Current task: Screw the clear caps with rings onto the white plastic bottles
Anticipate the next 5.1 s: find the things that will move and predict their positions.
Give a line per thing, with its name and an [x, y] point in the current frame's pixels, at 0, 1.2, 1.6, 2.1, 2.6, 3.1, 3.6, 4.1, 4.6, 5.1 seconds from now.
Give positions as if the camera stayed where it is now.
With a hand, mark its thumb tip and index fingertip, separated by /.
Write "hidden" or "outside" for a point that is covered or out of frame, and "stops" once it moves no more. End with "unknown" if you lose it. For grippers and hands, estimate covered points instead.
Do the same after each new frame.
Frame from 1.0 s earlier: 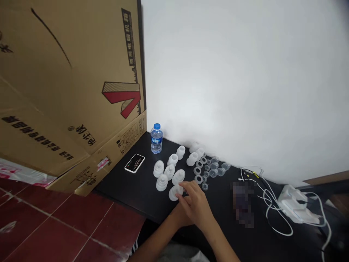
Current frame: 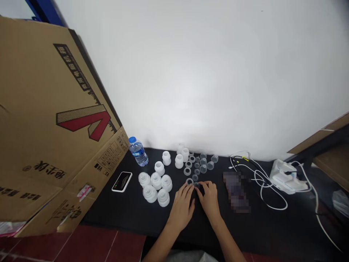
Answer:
translucent screw ring: [189, 182] [191, 193] [191, 194] [194, 198] [194, 196] [194, 195] [191, 197] [194, 198] [192, 195] [196, 189]
clear silicone nipple: [197, 186] [193, 194] [194, 194] [195, 198] [195, 196] [195, 195] [192, 197] [195, 199] [194, 196] [198, 191]
left hand: [190, 200]/[195, 186] [193, 199]/[191, 190] [193, 200]/[193, 190] [195, 203]/[195, 194] [195, 202]/[195, 193] [192, 197]/[193, 193] [190, 194]/[192, 194] [192, 198]/[195, 194] [190, 197]/[194, 195] [189, 191]/[185, 177]
right hand: [197, 186]/[198, 184] [195, 200]/[193, 190] [195, 202]/[197, 184] [195, 204]/[193, 189] [195, 204]/[194, 188] [197, 197]/[194, 190] [191, 201]/[191, 194] [192, 198]/[193, 197] [195, 196]/[194, 196] [201, 193]/[200, 192]

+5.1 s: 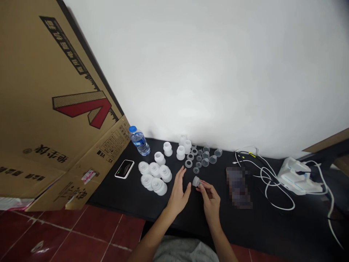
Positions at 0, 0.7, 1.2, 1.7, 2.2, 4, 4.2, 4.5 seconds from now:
white plastic bottle: [181, 153] [182, 162] [188, 173] [189, 174] [190, 173] [190, 175] stops
translucent screw ring: [196, 182] [198, 183] [202, 158] [204, 163] [200, 169] hidden [200, 171] [201, 171]
clear silicone nipple: [198, 183] [201, 184] [206, 159] [208, 163] [204, 167] hidden [204, 169] [203, 171]
left hand: [188, 183]/[185, 169] [186, 165]/[179, 158] [189, 174]/[188, 171] [189, 175]/[188, 171] [189, 174]/[188, 170] [194, 180]/[190, 170] stops
right hand: [201, 186]/[200, 185] [206, 185]/[203, 186] [211, 158]/[209, 160] [212, 162]/[211, 165] [206, 164]/[206, 166] unknown

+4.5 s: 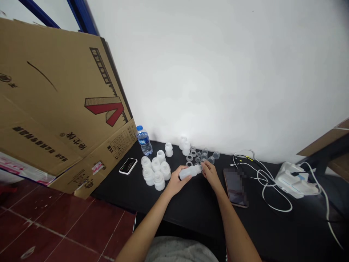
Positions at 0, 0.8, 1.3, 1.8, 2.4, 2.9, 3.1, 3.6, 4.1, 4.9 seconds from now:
translucent screw ring: [198, 169] [197, 168] [197, 168] [196, 167] [194, 167] [195, 167] [195, 167] [185, 165] [191, 168] [194, 169]
clear silicone nipple: [200, 168] hidden hidden hidden hidden hidden hidden hidden [193, 166] [197, 167]
clear dome cap: [204, 161] [204, 161] [204, 161] [204, 161] [204, 161] [204, 161] [204, 161] [204, 161] [202, 162] [207, 169]
right hand: [202, 162]/[205, 170] [200, 163]/[201, 166] [200, 162]/[203, 170] [198, 163]/[200, 169] [195, 166]/[193, 165] [194, 166]/[196, 169] [195, 166]/[195, 166] [199, 165]/[199, 172] [201, 164]/[204, 160] [206, 164]/[207, 164]

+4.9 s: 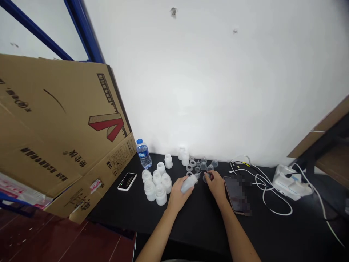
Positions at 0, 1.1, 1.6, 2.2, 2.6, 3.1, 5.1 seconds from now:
white plastic bottle: [189, 183] [190, 185] [190, 185] [189, 186] [190, 185] [189, 185] [174, 183]
translucent screw ring: [195, 179] [196, 180] [196, 180] [196, 180] [197, 180] [195, 178] [174, 180]
clear dome cap: [207, 178] [201, 176] [200, 178] [198, 178] [198, 178] [197, 175] [175, 178]
left hand: [191, 187]/[189, 177] [192, 188]/[189, 180] [193, 188]/[190, 180] [192, 188]/[190, 181] [192, 189]/[189, 181] [191, 187]/[189, 179] [199, 199]/[203, 191]
right hand: [206, 173]/[206, 173] [205, 171]/[204, 174] [204, 172]/[205, 179] [201, 174]/[205, 182] [202, 173]/[205, 182] [199, 175]/[197, 174] [172, 185]/[177, 184]

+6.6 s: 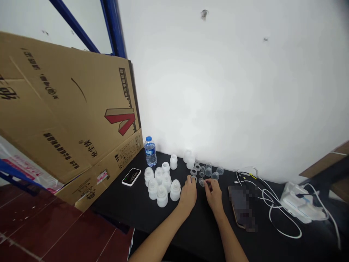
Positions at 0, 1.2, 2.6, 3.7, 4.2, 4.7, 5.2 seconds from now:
white plastic bottle: [191, 162] [191, 162] [191, 162] [190, 160] [192, 174] [197, 180] [196, 181]
translucent screw ring: [194, 179] [201, 181] [205, 188] [210, 185] stops
clear silicone nipple: [202, 183] [207, 184] [208, 188] [211, 185] stops
left hand: [194, 186]/[196, 179] [198, 177]/[198, 178] [206, 192]/[208, 186] [196, 168]/[193, 159] [198, 177]/[197, 178] [203, 185]/[199, 173] [201, 184]/[198, 177]
right hand: [204, 181]/[204, 182] [206, 183]/[207, 182] [207, 186]/[207, 189] [211, 185]/[206, 183] [213, 185]/[209, 182] [213, 185]/[209, 181] [210, 183]/[210, 179]

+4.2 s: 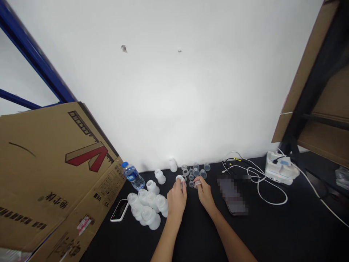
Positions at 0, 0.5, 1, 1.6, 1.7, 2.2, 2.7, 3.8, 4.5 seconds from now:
white plastic bottle: [179, 181] [185, 185] [185, 186] [186, 186] [186, 187] [186, 187] [186, 188] stops
left hand: [182, 183]/[183, 183] [190, 188]/[183, 178] [188, 188]/[184, 182] [189, 190]/[184, 184] [190, 191]/[184, 184] [190, 191]/[185, 183] [187, 189]/[187, 186] stops
right hand: [198, 184]/[194, 183] [199, 184]/[194, 181] [196, 183]/[195, 179] [199, 176]/[200, 173] [200, 175]/[201, 174] [197, 177]/[198, 176] [196, 179]/[196, 176] [196, 179]/[199, 181] [198, 177]/[199, 181]

